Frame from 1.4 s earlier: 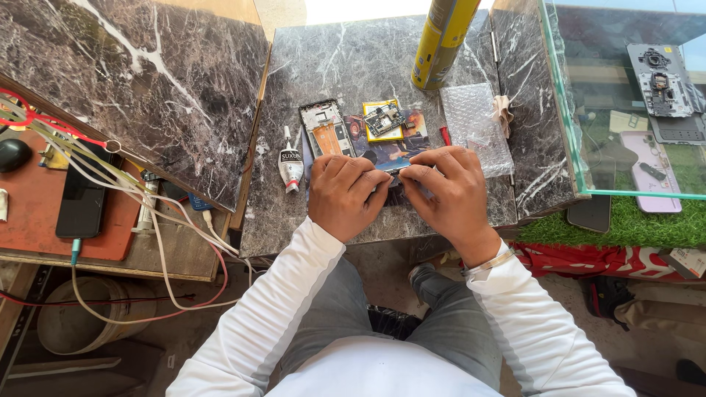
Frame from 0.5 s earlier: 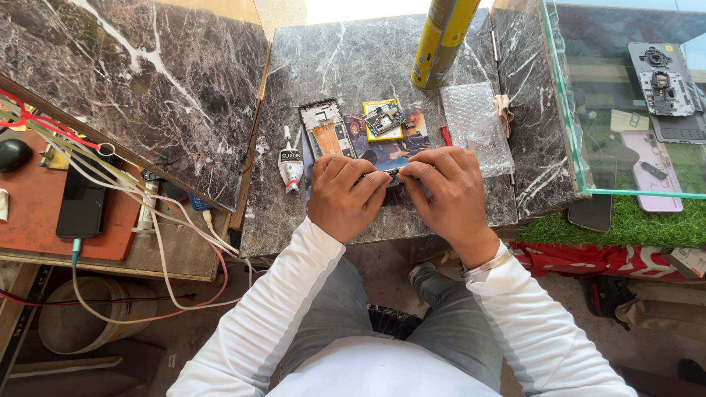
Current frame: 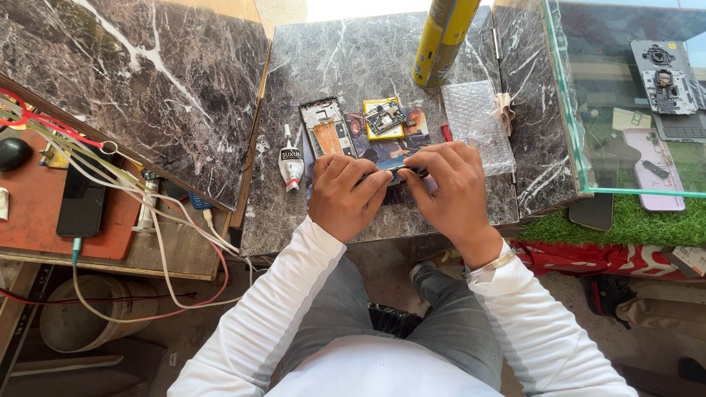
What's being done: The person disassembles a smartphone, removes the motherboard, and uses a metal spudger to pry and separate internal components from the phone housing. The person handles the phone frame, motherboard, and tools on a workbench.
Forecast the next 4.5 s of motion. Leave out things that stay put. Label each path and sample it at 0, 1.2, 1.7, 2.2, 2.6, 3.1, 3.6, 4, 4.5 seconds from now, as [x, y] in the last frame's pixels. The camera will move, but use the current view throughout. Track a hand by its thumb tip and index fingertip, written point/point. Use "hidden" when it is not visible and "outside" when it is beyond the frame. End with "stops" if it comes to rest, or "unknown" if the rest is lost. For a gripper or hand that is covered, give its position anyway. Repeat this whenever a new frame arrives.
phone frame with blue-filmed screen: [395, 173] [406, 160] [427, 143] [443, 132] [450, 128] [430, 152] [424, 159] [420, 161] [420, 169]
left hand: [386, 182]/[386, 177] [399, 158]/[380, 166] [417, 141]/[405, 135] [431, 131]/[426, 127] [435, 128]/[449, 112] [416, 146]/[427, 128] [414, 154]/[417, 142] [411, 156]/[413, 144] [410, 163]/[412, 153]
right hand: [403, 170]/[411, 162] [416, 159]/[423, 149] [443, 140]/[446, 127] [457, 136]/[463, 116] [466, 127]/[472, 109] [453, 144]/[443, 135] [445, 147]/[439, 137] [444, 153]/[427, 143] [447, 161]/[426, 151]

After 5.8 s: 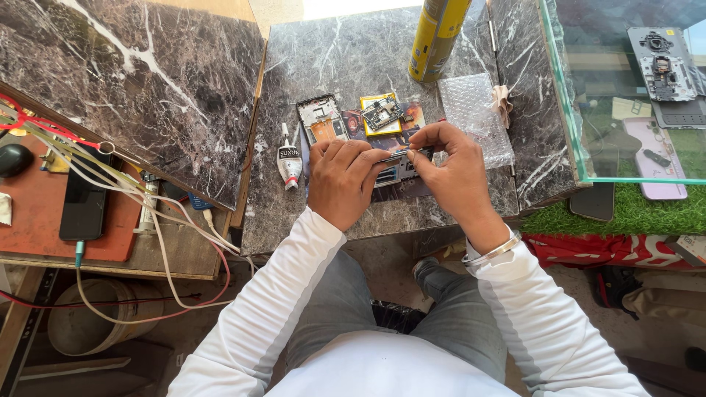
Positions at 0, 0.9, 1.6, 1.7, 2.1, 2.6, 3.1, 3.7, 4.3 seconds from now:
phone frame with blue-filmed screen: [394, 167] [392, 146] [417, 139] [410, 154] [387, 171] [386, 174] [389, 178] [384, 181] [383, 184]
left hand: [384, 165]/[384, 153] [366, 147]/[354, 134] [373, 169]/[363, 142] [373, 168]/[366, 138] [364, 177]/[374, 144] [370, 180]/[375, 148] [374, 187]/[377, 149] [368, 182]/[377, 148] [363, 187]/[370, 148]
right hand: [411, 153]/[414, 143] [443, 142]/[452, 118] [432, 155]/[430, 124] [426, 164]/[411, 143] [395, 181]/[387, 160] [392, 187]/[386, 165] [396, 191]/[389, 169] [391, 191]/[385, 167] [389, 196]/[386, 172]

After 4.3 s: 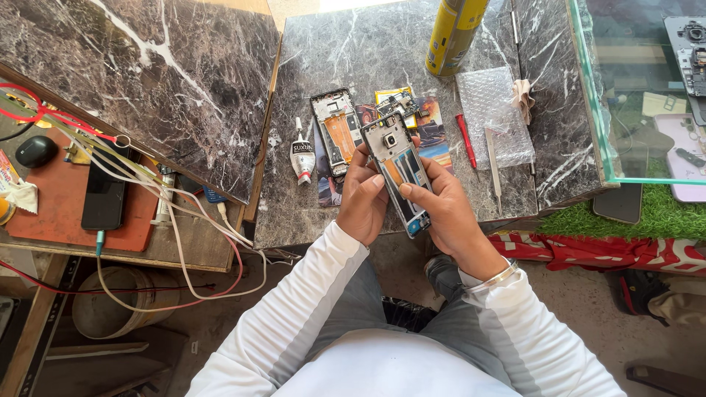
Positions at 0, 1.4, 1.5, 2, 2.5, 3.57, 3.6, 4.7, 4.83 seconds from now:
phone frame with blue-filmed screen: [399, 174] [401, 192] stops
left hand: [379, 177]/[385, 136] [400, 171]/[379, 141] [401, 170]/[380, 139] [405, 173]/[381, 143] stops
right hand: [406, 187]/[402, 161] [435, 172]/[385, 187] [434, 172]/[385, 187] [430, 176]/[390, 190] stops

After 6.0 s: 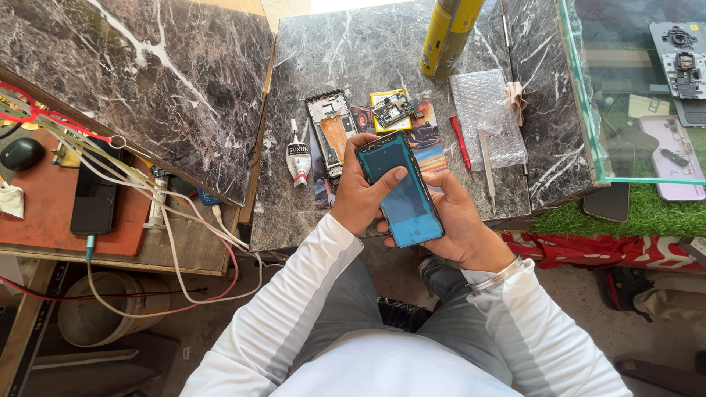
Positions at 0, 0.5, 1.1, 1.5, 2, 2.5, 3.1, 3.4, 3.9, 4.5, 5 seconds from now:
left hand: [402, 171]/[378, 140] [400, 171]/[378, 140] [402, 173]/[378, 143] [401, 173]/[378, 142] [401, 171]/[377, 141] [407, 177]/[385, 143] [406, 178]/[385, 144] stops

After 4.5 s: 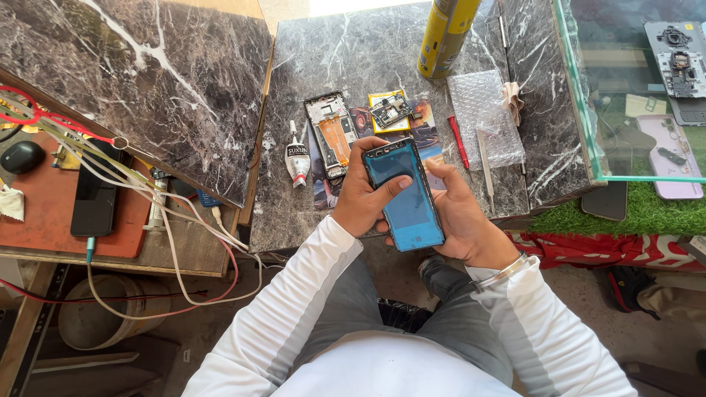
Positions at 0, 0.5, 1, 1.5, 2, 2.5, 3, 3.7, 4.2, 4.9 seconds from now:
phone frame with blue-filmed screen: [404, 194] [404, 195] [403, 196] [400, 189] [416, 177] [418, 175] [420, 177] [419, 178] [421, 179] [421, 187]
left hand: [407, 181]/[387, 144] [407, 183]/[387, 146] [408, 182]/[387, 146] [400, 172]/[379, 136] [381, 162]/[390, 144] [379, 159]/[382, 131] [383, 157]/[384, 119] [384, 159]/[384, 122] [390, 168]/[385, 121] [399, 176]/[390, 124]
right hand: [435, 161]/[383, 190] [432, 161]/[384, 190] [431, 164]/[384, 192] [430, 175]/[391, 186] [414, 187]/[436, 164] [412, 186]/[441, 148] [415, 187]/[442, 149] [414, 190]/[439, 150] [419, 188]/[443, 150] [421, 189]/[432, 158]

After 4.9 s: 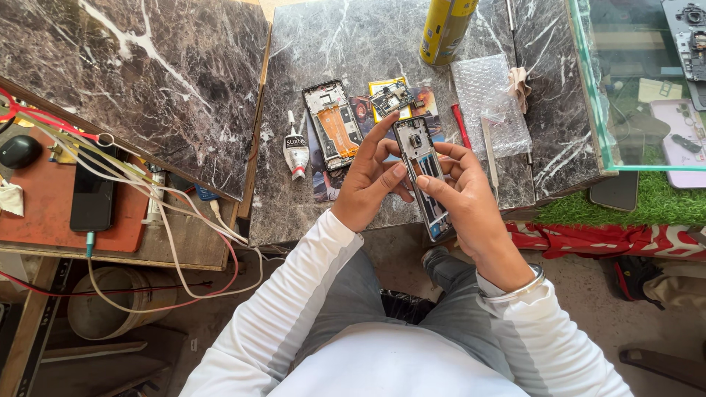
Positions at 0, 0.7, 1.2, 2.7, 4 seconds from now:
left hand: [402, 167]/[392, 114] [406, 171]/[396, 116] [410, 174]/[407, 122] [409, 175]/[412, 130] [402, 168]/[407, 128]
right hand: [425, 180]/[435, 148] [426, 180]/[438, 149] [429, 178]/[440, 151] [429, 170]/[440, 151] [405, 209]/[436, 151]

